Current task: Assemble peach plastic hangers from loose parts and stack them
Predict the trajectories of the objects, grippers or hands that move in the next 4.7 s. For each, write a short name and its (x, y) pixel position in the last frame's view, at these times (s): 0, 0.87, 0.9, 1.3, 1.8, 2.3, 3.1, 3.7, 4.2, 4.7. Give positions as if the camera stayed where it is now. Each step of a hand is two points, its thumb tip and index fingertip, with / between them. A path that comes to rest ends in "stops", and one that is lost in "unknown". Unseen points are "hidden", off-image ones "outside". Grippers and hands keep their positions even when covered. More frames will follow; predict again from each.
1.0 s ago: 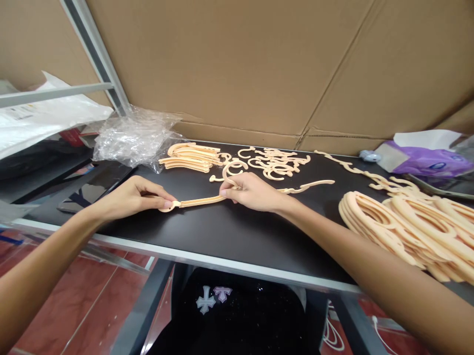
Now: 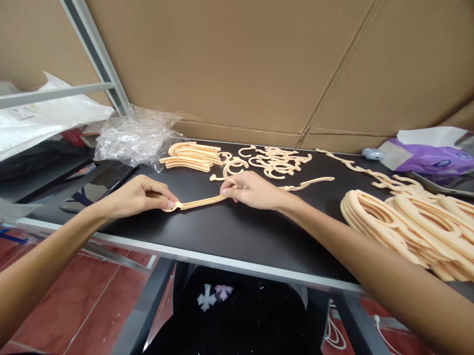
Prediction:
peach folding hanger: (224, 196) (226, 196) (226, 196) (225, 196) (224, 195) (225, 195) (227, 191) (206, 188) (210, 189) (210, 187)
left hand: (177, 206)/(177, 207) (178, 202)/(177, 206) (177, 201)/(177, 205) (165, 195)/(163, 176) (170, 190)/(164, 168) (161, 195)/(155, 175) (200, 211)/(207, 196) (168, 192)/(173, 193) (171, 194)/(177, 195) (173, 193)/(179, 193)
right hand: (223, 192)/(225, 199) (225, 192)/(226, 199) (225, 192)/(226, 199) (224, 192)/(225, 199) (223, 191)/(224, 198) (222, 190)/(223, 196) (223, 197)/(225, 196) (271, 196)/(258, 192) (270, 185)/(261, 176) (248, 194)/(245, 198)

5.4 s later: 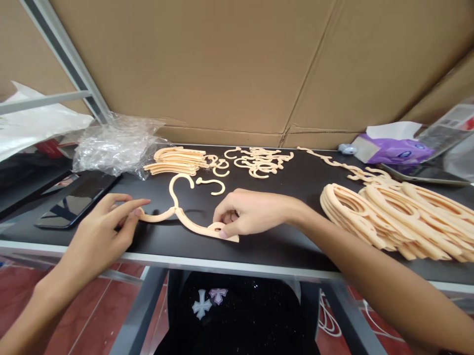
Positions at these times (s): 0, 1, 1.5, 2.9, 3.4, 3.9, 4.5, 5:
peach folding hanger: (181, 215) (181, 228) (185, 227) (252, 218) (392, 205) stops
left hand: (138, 210)/(148, 204) (186, 254)/(188, 203) (191, 245)/(200, 203) (181, 224)/(182, 206) (182, 235)/(187, 212) (182, 239)/(189, 214) (184, 236)/(190, 215) (175, 170)/(185, 167)
right hand: (223, 236)/(224, 239) (209, 222)/(209, 218) (202, 247)/(192, 209) (276, 239)/(267, 210) unknown

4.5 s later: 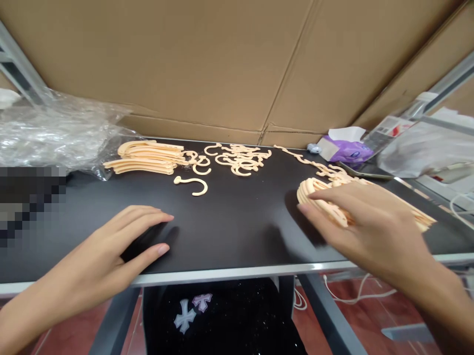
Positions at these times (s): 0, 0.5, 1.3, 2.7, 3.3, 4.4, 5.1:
peach hanger hook: (193, 182) (193, 182) (219, 170) (192, 155) (196, 147) (187, 178) (199, 193)
curved peach hanger arm: hidden (160, 171) (198, 200) (214, 206) (188, 218) (237, 174) (235, 180)
left hand: (162, 248)/(169, 222) (148, 169)/(161, 166) (194, 201)/(201, 195) (203, 175)/(197, 172) (203, 162)/(199, 163) (199, 189)/(197, 191) (204, 195)/(206, 200)
right hand: (304, 207)/(306, 202) (198, 204)/(197, 200) (228, 160)/(222, 164) (226, 199)/(202, 196) (203, 210)/(199, 213) (225, 187)/(216, 183) (222, 187)/(213, 188)

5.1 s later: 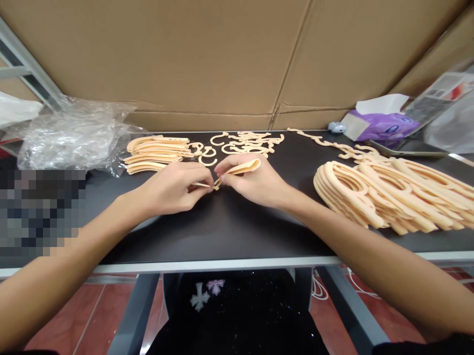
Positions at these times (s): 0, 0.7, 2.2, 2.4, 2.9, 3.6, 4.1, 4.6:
peach hanger hook: (203, 184) (207, 187) (204, 172) (213, 184) (204, 182) (136, 105) (154, 100) (195, 142)
curved peach hanger arm: (238, 170) (238, 182) (241, 141) (232, 145) (217, 182) (168, 173) (152, 164) (178, 172)
curved peach hanger arm: hidden hidden hidden hidden (147, 165) (157, 170) (192, 167) (228, 159)
left hand: (207, 187)/(210, 192) (210, 185)/(208, 192) (222, 192)/(231, 162) (225, 203)/(243, 169) (221, 182)/(226, 181) (174, 133)/(168, 138) (178, 135)/(173, 137) (209, 177)/(200, 184)
right hand: (226, 177)/(215, 178) (233, 183)/(214, 187) (227, 156)/(231, 145) (222, 162)/(224, 163) (214, 170)/(218, 183) (173, 177)/(175, 174) (223, 146)/(219, 154) (238, 130)/(239, 140)

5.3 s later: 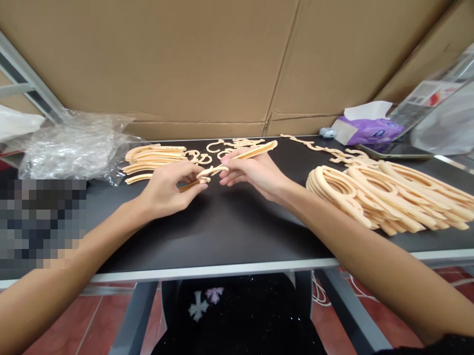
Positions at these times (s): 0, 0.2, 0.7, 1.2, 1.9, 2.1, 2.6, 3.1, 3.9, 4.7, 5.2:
peach hanger hook: (213, 172) (215, 186) (206, 186) (190, 194) (198, 197) (199, 199) (199, 196) (196, 194) (193, 189) (192, 185) (201, 148)
curved peach hanger arm: (188, 185) (187, 182) (188, 187) hidden hidden hidden hidden hidden hidden hidden (180, 173)
curved peach hanger arm: (249, 154) (247, 155) (248, 162) (247, 163) (237, 177) (237, 181) (240, 178) (243, 173) (239, 179) (247, 167) (229, 175)
left hand: (206, 185)/(205, 183) (204, 185)/(204, 186) (203, 185)/(206, 184) (201, 185)/(199, 184) (201, 186)/(198, 186) (202, 187)/(199, 188) (200, 186)/(198, 189) (196, 186)/(198, 190) (195, 184)/(197, 188) (203, 181)/(200, 184) (205, 174)/(197, 172)
right hand: (222, 164)/(222, 163) (220, 164)/(221, 163) (222, 169)/(215, 171) (220, 165)/(213, 169) (219, 174)/(211, 177) (218, 178)/(210, 183) (219, 176)/(211, 181) (220, 174)/(214, 183) (218, 178)/(212, 186) (219, 173)/(217, 180) (249, 128)/(254, 118)

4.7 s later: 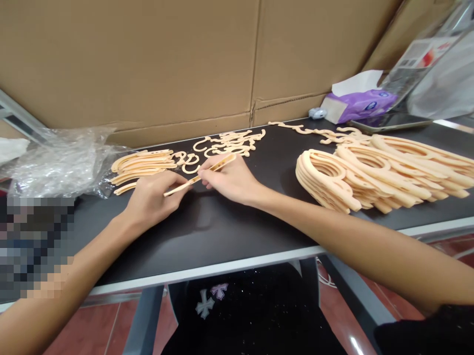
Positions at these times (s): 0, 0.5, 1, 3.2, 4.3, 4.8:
peach hanger hook: (178, 189) (178, 151) (180, 154) (179, 177) (142, 183) (133, 191)
curved peach hanger arm: hidden (161, 180) (169, 182) (141, 217) (128, 204) (114, 223)
curved peach hanger arm: (218, 166) (210, 175) (206, 188) (223, 203) (209, 200) (194, 202)
wavy peach hanger end piece: hidden hidden hidden (330, 135) (307, 108) (197, 201)
left hand: (188, 184)/(186, 187) (186, 177)/(180, 176) (192, 181)/(190, 184) (211, 207)/(215, 205) (201, 200)/(201, 205) (191, 201)/(193, 206)
right hand: (202, 174)/(200, 181) (223, 124)/(227, 113) (198, 187)/(208, 193) (329, 132)/(326, 132) (304, 108)/(309, 103) (196, 203)/(194, 201)

